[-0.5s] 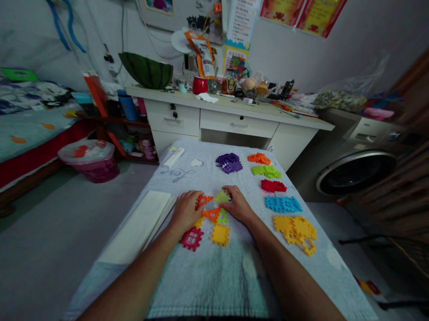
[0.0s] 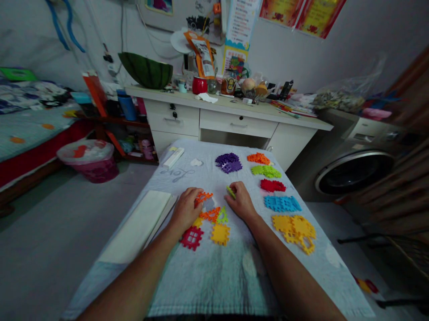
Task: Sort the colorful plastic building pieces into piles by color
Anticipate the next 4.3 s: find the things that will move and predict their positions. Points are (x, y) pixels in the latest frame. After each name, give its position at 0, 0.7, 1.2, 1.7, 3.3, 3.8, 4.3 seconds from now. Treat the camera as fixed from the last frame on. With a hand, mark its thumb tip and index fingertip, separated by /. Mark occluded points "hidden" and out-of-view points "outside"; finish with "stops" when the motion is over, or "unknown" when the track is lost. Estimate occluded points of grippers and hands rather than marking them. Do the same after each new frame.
green square building piece: (231, 192) (227, 193) (267, 165) (263, 168) hidden hidden hidden
orange triangle building piece: (204, 196) (204, 196) (204, 196) (204, 196) (267, 159) stops
orange triangle building piece: (211, 215) (211, 215) (211, 215) (211, 215) (211, 207) (209, 200) (209, 200)
left hand: (200, 203)/(204, 192) (199, 205)/(204, 195) (199, 204)/(205, 196) (200, 203)/(205, 195) (212, 218)/(215, 207) (210, 209)/(213, 199) (209, 207)/(211, 196)
right hand: (228, 196)/(230, 190) (227, 199)/(228, 189) (266, 168)/(268, 164) (259, 169)/(258, 167) (268, 156)/(270, 159) unknown

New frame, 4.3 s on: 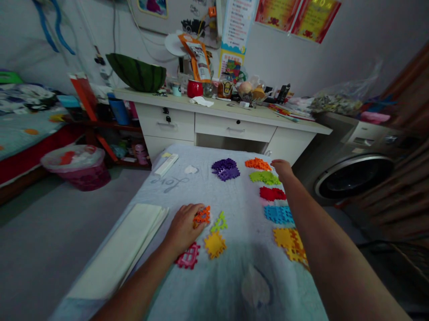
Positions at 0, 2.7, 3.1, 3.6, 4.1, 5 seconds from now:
orange triangle building piece: (202, 217) (267, 167) hidden hidden hidden hidden
green triangle building piece: (219, 223) (219, 223) (219, 223) (222, 218) (246, 190) (277, 177)
left hand: (204, 222)/(206, 209) (201, 223)/(205, 216) (201, 231)/(204, 222) (198, 257)/(203, 226) (199, 245)/(207, 228) (193, 234)/(207, 222)
right hand: (269, 162)/(268, 162) (271, 166)/(269, 166) (229, 214)/(223, 207) (224, 226)/(224, 215) (248, 195)/(249, 187) unknown

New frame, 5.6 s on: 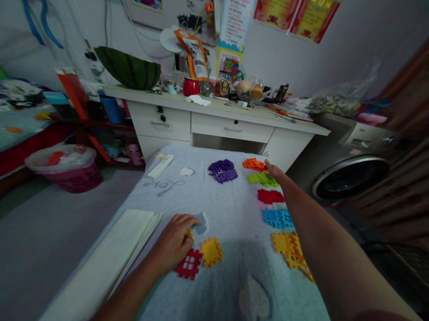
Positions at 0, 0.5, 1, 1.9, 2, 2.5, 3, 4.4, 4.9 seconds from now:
yellow square building piece: (212, 252) (212, 252) (212, 253) (246, 229) (259, 230) (293, 259) (305, 276) stops
yellow square building piece: (190, 235) (189, 235) (188, 241) (190, 242) (191, 242) (194, 243) (200, 241) (311, 248) (311, 251)
left hand: (186, 239)/(202, 226) (185, 240)/(200, 227) (185, 237)/(197, 227) (187, 233)/(196, 226) (187, 233)/(196, 227) (190, 234)/(197, 229) (192, 233)/(199, 227) (198, 235)/(201, 229) (198, 235)/(201, 230)
right hand: (265, 159)/(262, 168) (262, 161)/(259, 165) (215, 270)/(205, 241) (248, 221)/(245, 217) (263, 223)/(259, 218) (291, 246)/(284, 243) (259, 246)/(254, 237) (321, 246)/(314, 240) (293, 239)/(289, 231)

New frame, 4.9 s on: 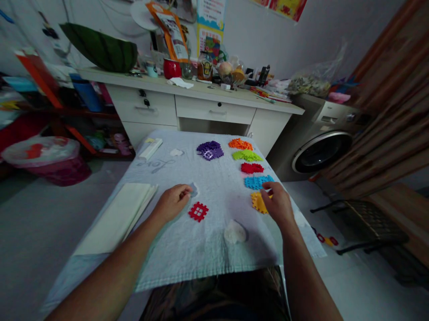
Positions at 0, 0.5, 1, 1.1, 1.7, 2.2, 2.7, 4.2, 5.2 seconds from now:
red square window piece: (198, 211) (199, 210) (203, 199) (203, 198) (259, 161) (256, 167) (256, 167) hidden hidden
bunch of yellow building pieces: (261, 203) (261, 203) (261, 203) (261, 203) (261, 203) (261, 203) (268, 203) (257, 202) (210, 187)
left hand: (189, 196)/(192, 194) (187, 195)/(192, 193) (188, 195)/(192, 193) (188, 195)/(192, 193) (188, 194)/(192, 193) (188, 195)/(192, 193) (189, 196)/(191, 194) (250, 218)/(249, 186) (206, 188)/(205, 174)
right hand: (263, 191)/(261, 187) (200, 219)/(199, 211) (208, 198)/(203, 197) (208, 198)/(203, 196) (262, 159)/(262, 159) (267, 168)/(267, 168) (275, 192)/(276, 191) (255, 192)/(253, 189) (237, 177)/(236, 171)

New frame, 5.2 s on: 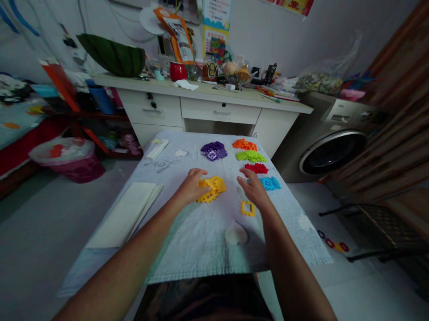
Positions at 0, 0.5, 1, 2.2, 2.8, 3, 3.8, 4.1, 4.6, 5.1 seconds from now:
bunch of yellow building pieces: (211, 188) (216, 188) (211, 186) (205, 184) (211, 184) (210, 185) (206, 184) (211, 182) (203, 178) (203, 178)
yellow open frame piece: (248, 208) (247, 208) (231, 196) (213, 185) hidden hidden hidden hidden hidden hidden
bunch of blue building pieces: (269, 184) (269, 184) (269, 184) (269, 184) (269, 184) (269, 184) (269, 184) (261, 183) (249, 186) (241, 179)
left hand: (208, 188)/(208, 175) (215, 201)/(213, 184) (204, 192)/(205, 184) (190, 178)/(188, 168) (210, 200)/(213, 193) (205, 193)/(206, 189) (184, 170)/(184, 170) (200, 177)/(198, 169) (243, 204)/(243, 183) (236, 187)/(238, 178)
right hand: (239, 179)/(238, 172) (255, 222)/(252, 205) (235, 204)/(229, 191) (220, 182)/(215, 174) (230, 183)/(225, 183) (227, 185)/(219, 179) (257, 173)/(256, 170) (267, 177)/(274, 176) (248, 179)/(252, 175) (241, 171)/(239, 172)

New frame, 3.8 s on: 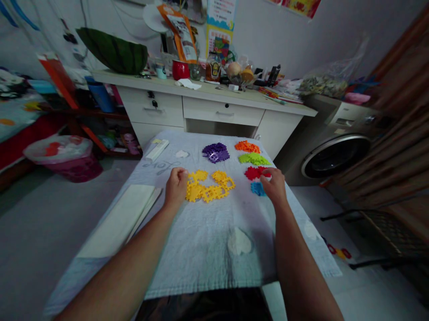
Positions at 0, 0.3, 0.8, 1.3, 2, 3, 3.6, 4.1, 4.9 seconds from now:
bunch of yellow building pieces: (208, 187) (214, 186) (209, 184) (209, 184) (209, 184) (209, 184) (209, 184) (209, 184) (198, 177)
bunch of blue building pieces: (259, 188) (266, 188) (258, 192) (252, 185) (214, 197) (223, 191) stops
bunch of red building pieces: (255, 173) (255, 173) (255, 173) (255, 173) (255, 173) (254, 173) (241, 171) (220, 185) (216, 189)
left hand: (186, 173)/(186, 173) (203, 181)/(200, 172) (247, 210)/(246, 187) (240, 191)/(242, 183) (200, 184)/(201, 176) (204, 185)/(201, 180) (204, 186)/(201, 179) (199, 180)/(200, 177) (208, 191)/(211, 186)
right hand: (261, 177)/(260, 174) (271, 182)/(278, 180) (252, 183)/(256, 178) (246, 175)/(243, 176) (219, 190)/(217, 180) (250, 171)/(263, 166) (239, 177)/(242, 168) (226, 176)/(223, 174) (237, 172)/(233, 172)

